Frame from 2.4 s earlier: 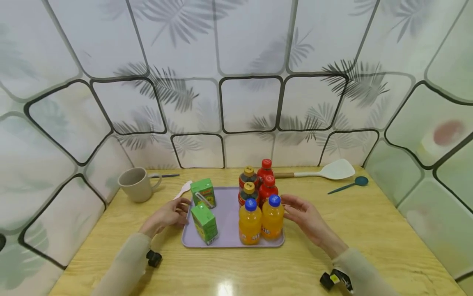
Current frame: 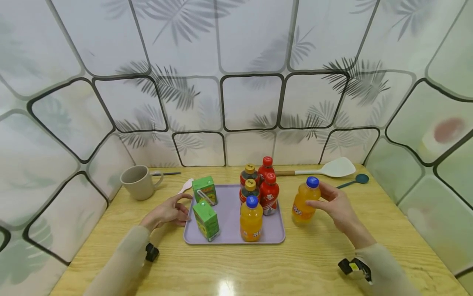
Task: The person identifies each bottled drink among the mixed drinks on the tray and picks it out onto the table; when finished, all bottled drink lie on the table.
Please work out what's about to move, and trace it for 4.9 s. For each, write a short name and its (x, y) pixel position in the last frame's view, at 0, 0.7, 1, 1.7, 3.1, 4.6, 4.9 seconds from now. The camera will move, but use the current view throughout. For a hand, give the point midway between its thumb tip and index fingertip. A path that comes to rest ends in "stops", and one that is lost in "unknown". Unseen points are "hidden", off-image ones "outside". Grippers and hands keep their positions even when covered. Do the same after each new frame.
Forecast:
orange soda bottle with blue cap: (306, 201) (326, 196) (337, 195) (349, 192) stops
right hand: (307, 191) (329, 185) (340, 182) (354, 179) (357, 176) (305, 192) (287, 200)

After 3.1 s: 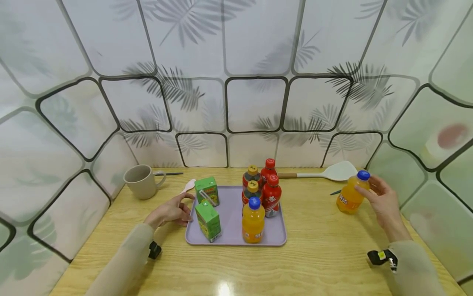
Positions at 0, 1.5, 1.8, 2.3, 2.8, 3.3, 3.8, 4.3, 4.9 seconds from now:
orange soda bottle with blue cap: (253, 221) (253, 221) (253, 221) (253, 221) (253, 221) (255, 222) (262, 220) (278, 213) (296, 207)
right hand: (360, 180) (308, 194) (289, 202) (267, 209) (254, 211) (253, 211) (260, 209) (277, 201) (297, 196)

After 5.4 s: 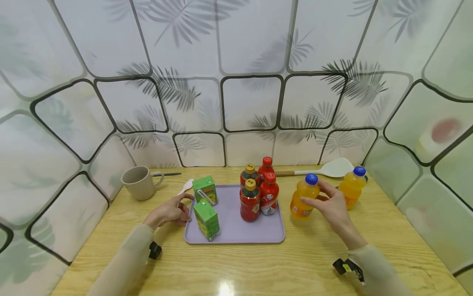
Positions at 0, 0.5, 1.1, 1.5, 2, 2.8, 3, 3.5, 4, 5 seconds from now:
orange soda bottle with blue cap: (305, 197) (312, 194) (321, 192) (324, 190) (325, 189) (325, 188) (326, 188) (327, 188) stops
right hand: (306, 188) (315, 184) (326, 181) (330, 180) (331, 178) (333, 176) (333, 176) (334, 175) (337, 176) (289, 187)

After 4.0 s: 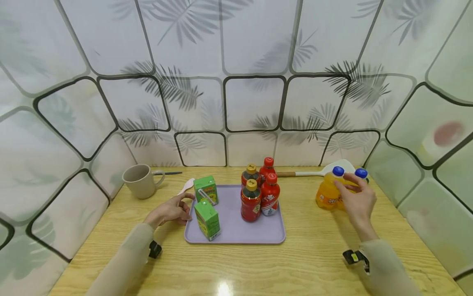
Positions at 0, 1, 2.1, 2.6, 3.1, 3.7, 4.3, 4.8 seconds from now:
red bottle with red cap: (270, 194) (270, 194) (270, 194) (271, 195) (278, 193) (296, 193) (314, 197) (328, 199)
right hand: (338, 177) (290, 188) (269, 188) (270, 187) (277, 186) (298, 185) (316, 188) (331, 192)

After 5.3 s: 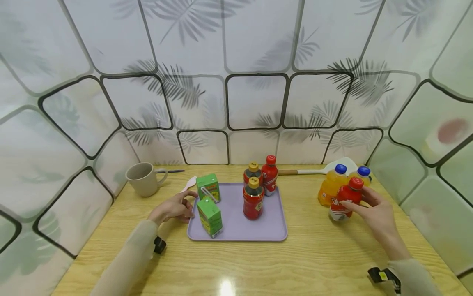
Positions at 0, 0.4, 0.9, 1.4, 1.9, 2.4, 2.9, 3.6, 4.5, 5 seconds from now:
red bottle with red cap: (346, 200) (358, 203) (365, 205) stops
right hand: (349, 192) (361, 193) (368, 194) (368, 194) (369, 194) (371, 193) (386, 188) (356, 184) (296, 184) (283, 180)

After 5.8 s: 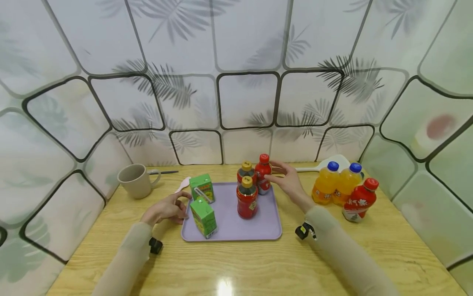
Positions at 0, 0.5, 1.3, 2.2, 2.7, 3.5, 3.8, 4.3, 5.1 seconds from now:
red bottle with red cap: (263, 174) (263, 174) (268, 174) (285, 179) (295, 184) (310, 191) (316, 194) (321, 199) (330, 202)
right hand: (268, 168) (262, 167) (266, 166) (285, 170) (295, 174) (312, 181) (317, 183) (324, 189) (331, 192)

